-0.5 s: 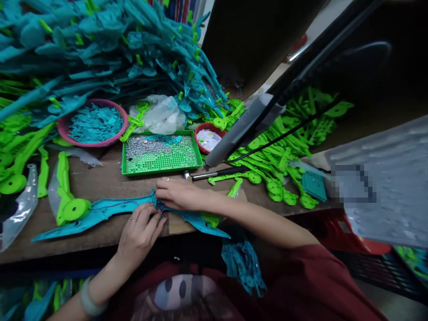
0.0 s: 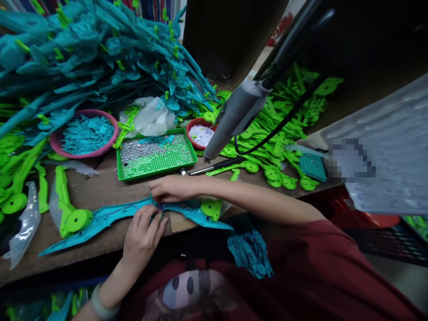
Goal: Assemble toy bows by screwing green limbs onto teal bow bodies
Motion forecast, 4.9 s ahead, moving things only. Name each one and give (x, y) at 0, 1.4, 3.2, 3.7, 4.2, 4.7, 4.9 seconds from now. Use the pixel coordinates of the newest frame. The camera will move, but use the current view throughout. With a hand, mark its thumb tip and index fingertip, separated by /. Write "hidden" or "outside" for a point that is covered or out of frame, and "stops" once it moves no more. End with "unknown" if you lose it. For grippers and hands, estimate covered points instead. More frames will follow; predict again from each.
teal bow cover shell: hidden hidden hidden hidden outside (110, 220) (148, 211)
left hand: (163, 220)/(163, 214) (164, 216)/(166, 205) unknown
right hand: (160, 203)/(162, 205) (174, 213)/(172, 208) unknown

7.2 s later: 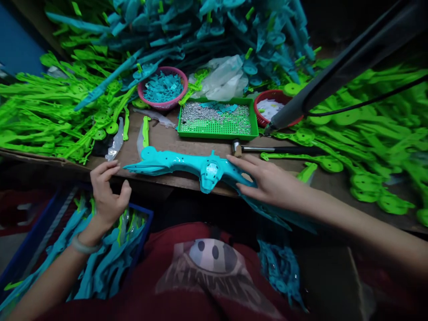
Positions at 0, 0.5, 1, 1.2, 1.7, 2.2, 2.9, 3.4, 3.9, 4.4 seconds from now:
left hand: (129, 181)/(121, 169) (149, 172)/(144, 154) unknown
right hand: (238, 182)/(225, 156) (229, 184)/(223, 163) (290, 225)/(301, 213) (278, 215)/(282, 207) (233, 202)/(233, 186) (221, 195)/(219, 179) (232, 212)/(227, 204) (224, 195)/(220, 180) (225, 193)/(219, 186) (229, 211)/(224, 200)

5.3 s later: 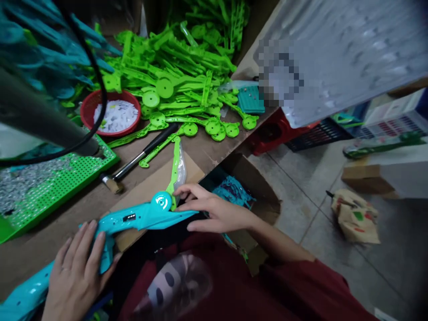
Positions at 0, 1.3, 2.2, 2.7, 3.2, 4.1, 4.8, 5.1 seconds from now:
grey electric screwdriver: (37, 116) outside outside outside hidden hidden hidden hidden
left hand: (117, 248)/(105, 234) (90, 278)/(98, 249) (89, 271)/(102, 247) (100, 275)/(112, 254) (87, 280)/(102, 255) (86, 277)/(91, 254) (78, 285)/(82, 261) outside/(8, 199)
right hand: (187, 231)/(175, 215) outside outside (50, 277)/(12, 260) unknown

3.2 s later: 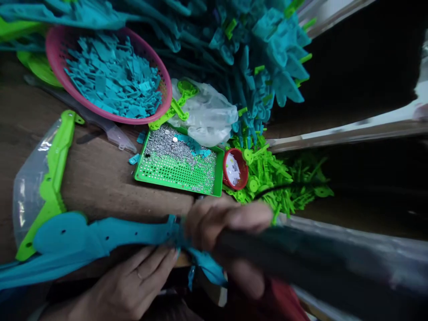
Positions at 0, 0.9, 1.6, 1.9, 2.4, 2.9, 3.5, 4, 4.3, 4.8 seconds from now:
grey electric screwdriver: hidden hidden hidden (378, 202) (266, 144) (321, 163) (252, 150) (244, 126) (255, 127) (279, 149)
left hand: (159, 279)/(175, 262) (155, 272)/(173, 254) (157, 280)/(175, 260) (202, 167)/(190, 164) (202, 132)/(186, 134) (202, 177)/(197, 177) (211, 256)/(217, 253) (208, 262)/(213, 256) (221, 268)/(229, 263) (203, 253)/(199, 248)

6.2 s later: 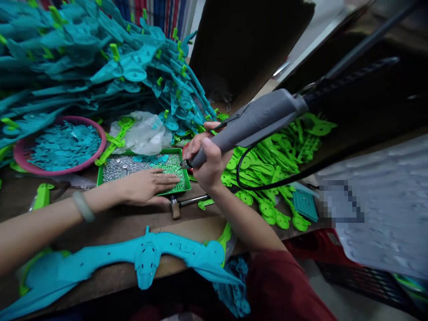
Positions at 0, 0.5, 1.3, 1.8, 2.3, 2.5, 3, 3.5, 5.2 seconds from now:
grey electric screwdriver: (249, 125) (252, 138) (270, 143) (230, 129) (218, 122) (216, 122) (209, 122) (211, 130) (243, 236)
small teal battery cover: hidden hidden hidden hidden (188, 232) (180, 245) (182, 246) (173, 249) (173, 249)
left hand: (169, 202)/(179, 185) (170, 189)/(183, 178) (168, 211)/(171, 210) (183, 246)/(186, 249) (201, 236)/(192, 241) (193, 241)/(188, 251) (196, 246)/(190, 249) (186, 262)/(196, 251) (185, 282)/(192, 264)
right hand: (205, 138)/(208, 129) (197, 149)/(201, 141) (214, 157)/(217, 147) (200, 157)/(202, 145) (200, 151)/(197, 145) (198, 152)/(199, 145) (194, 152)/(200, 149) (184, 153)/(194, 145) (176, 243)/(179, 214)

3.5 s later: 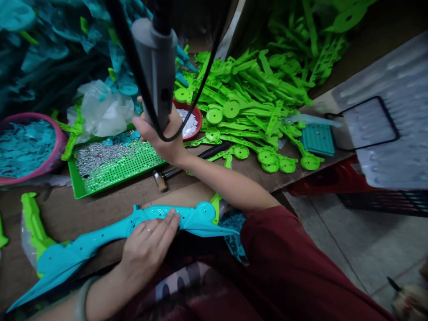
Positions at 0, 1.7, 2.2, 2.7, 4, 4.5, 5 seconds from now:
grey electric screwdriver: (158, 76) (181, 199) (156, 153) (134, 114) (137, 88) (196, 234) (188, 146)
left hand: (168, 229)/(179, 216) (175, 243)/(181, 227) (168, 247)/(180, 236) (175, 235)/(182, 224) (196, 237)/(199, 226) unknown
right hand: (126, 119)/(139, 105) (114, 223)/(121, 191) unknown

